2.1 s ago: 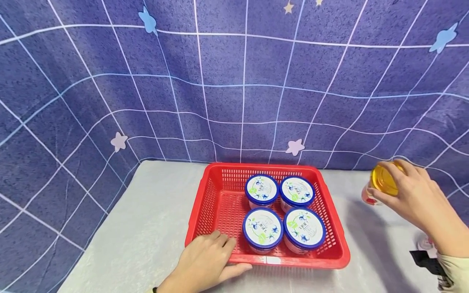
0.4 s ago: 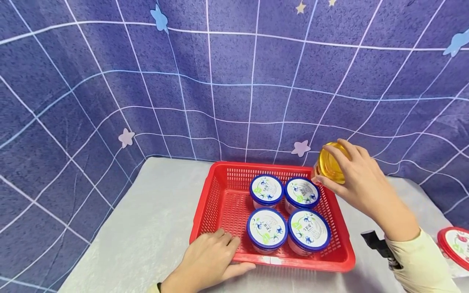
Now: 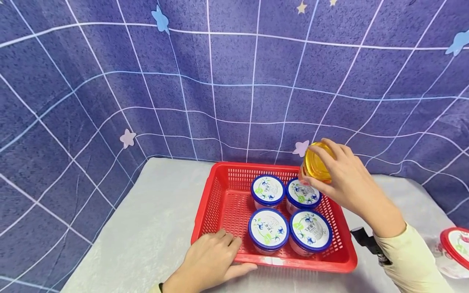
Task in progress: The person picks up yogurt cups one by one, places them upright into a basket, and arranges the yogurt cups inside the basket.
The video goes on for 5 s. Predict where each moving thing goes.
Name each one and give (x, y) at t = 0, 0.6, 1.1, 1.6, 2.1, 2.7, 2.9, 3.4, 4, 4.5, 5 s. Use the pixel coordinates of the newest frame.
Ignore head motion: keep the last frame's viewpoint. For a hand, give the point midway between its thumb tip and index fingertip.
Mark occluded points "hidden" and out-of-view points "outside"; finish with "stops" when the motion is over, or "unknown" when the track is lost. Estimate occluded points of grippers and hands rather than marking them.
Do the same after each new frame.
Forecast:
yogurt cup with yellow lid: (317, 164) (303, 164) (279, 164) (266, 166) (250, 168) (232, 173) (231, 175) (229, 182) (232, 184) (236, 186) (236, 186)
right hand: (302, 165) (286, 163) (264, 164) (249, 169) (233, 170) (216, 178) (215, 181) (214, 187) (217, 188) (228, 179) (248, 182)

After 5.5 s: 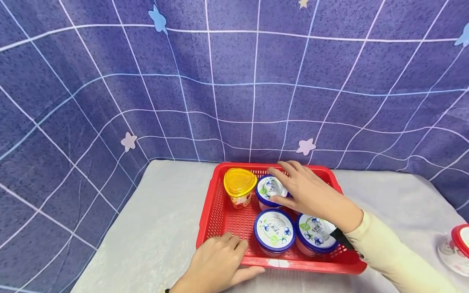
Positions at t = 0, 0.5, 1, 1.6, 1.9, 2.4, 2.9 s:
right hand: (265, 185) (280, 188) (297, 190) (330, 204) (343, 210) (363, 214) (396, 208)

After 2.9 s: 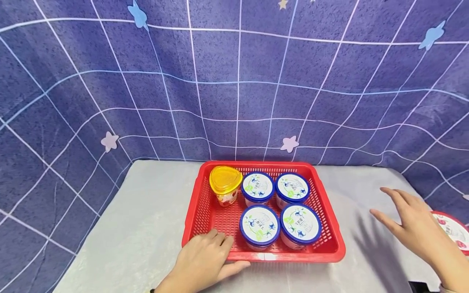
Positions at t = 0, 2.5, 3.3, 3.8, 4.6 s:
yogurt cup with red-rimmed lid: (447, 232) (428, 226) (403, 217) (398, 216) (389, 215)
right hand: (371, 199) (417, 211) (389, 209) (382, 209) (369, 210)

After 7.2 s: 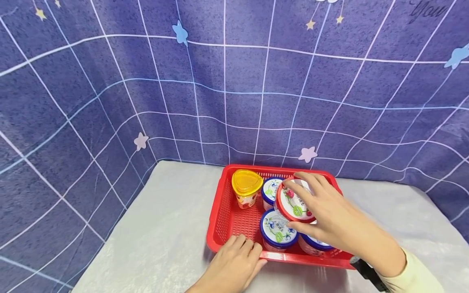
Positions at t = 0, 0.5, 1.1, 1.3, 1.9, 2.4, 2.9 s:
yogurt cup with red-rimmed lid: (295, 202) (279, 202) (261, 204) (255, 205) (243, 208) (244, 211) (238, 217)
right hand: (279, 204) (263, 205) (244, 209) (239, 210) (225, 211) (228, 216) (221, 219)

